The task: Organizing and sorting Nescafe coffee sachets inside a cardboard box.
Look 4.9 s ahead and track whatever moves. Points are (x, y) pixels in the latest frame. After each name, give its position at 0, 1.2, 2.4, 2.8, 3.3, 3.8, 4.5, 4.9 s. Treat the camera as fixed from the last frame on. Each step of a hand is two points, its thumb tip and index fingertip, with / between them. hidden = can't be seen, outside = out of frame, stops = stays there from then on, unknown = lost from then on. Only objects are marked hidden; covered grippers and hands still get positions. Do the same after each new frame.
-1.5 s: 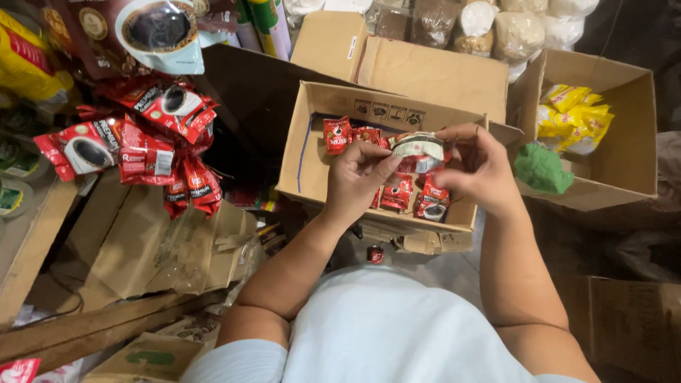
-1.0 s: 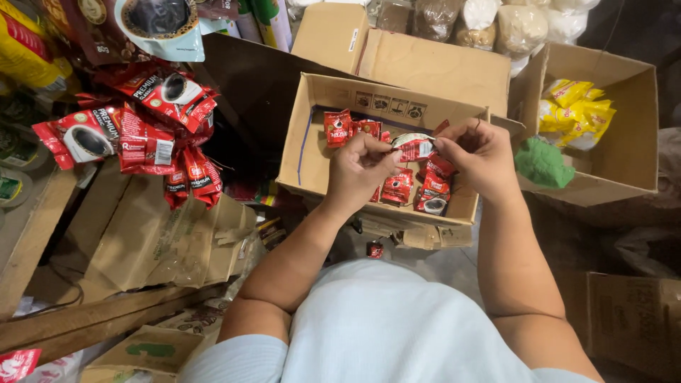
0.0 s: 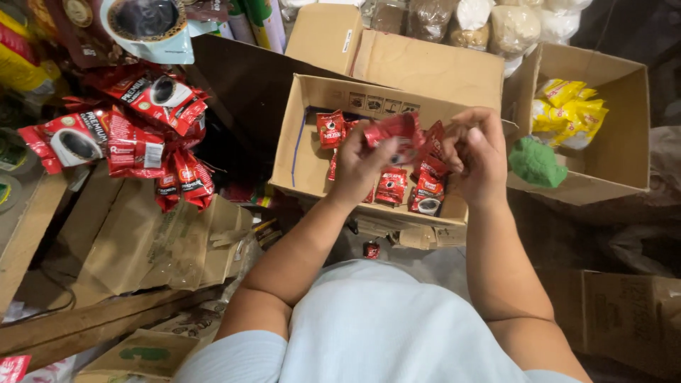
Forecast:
red Nescafe coffee sachet: (394, 137) (381, 180) (371, 195) (374, 198) (377, 208) (384, 186) (379, 186) (371, 191)
thin brown string: (447, 130) (399, 149) (390, 161) hidden hidden hidden (397, 162) hidden
left hand: (396, 146)/(395, 131) (381, 162)/(376, 154) (378, 168)/(379, 170) (382, 170)/(380, 171) (389, 179)/(390, 174) (385, 166)/(382, 160) stops
right hand: (467, 130)/(464, 122) (407, 149)/(392, 142) (400, 169)/(390, 162) (399, 169)/(390, 161) (400, 166)/(391, 162) (405, 163)/(395, 154) (407, 169)/(400, 165) (405, 170)/(398, 164)

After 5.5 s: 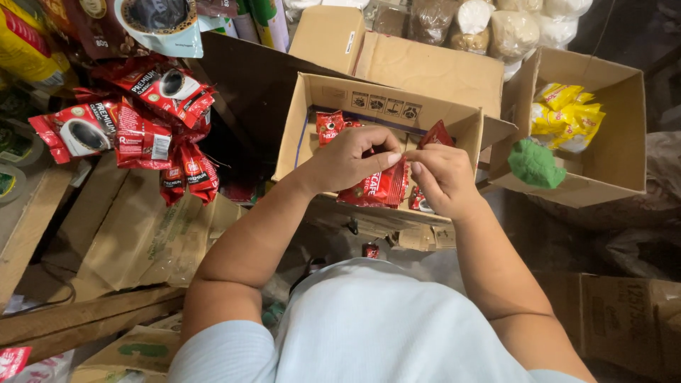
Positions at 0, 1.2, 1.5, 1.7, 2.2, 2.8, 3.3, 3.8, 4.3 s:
red Nescafe coffee sachet: (377, 185) (379, 182) (389, 172) (398, 150) (440, 107) (430, 81) (429, 77) (437, 76) (448, 83)
left hand: (397, 158)/(396, 161) (402, 156)/(400, 158) (408, 141)/(415, 125) (412, 119)/(414, 112) (424, 122)/(436, 74) (447, 142)/(429, 57) (412, 86)/(396, 44) (449, 54)/(454, 46) (447, 56)/(451, 47)
right hand: (414, 164)/(406, 158) (416, 160)/(408, 149) (407, 143)/(410, 120) (411, 117)/(418, 106) (454, 39)/(459, 48) outside/(465, 19) outside/(481, 2) outside outside

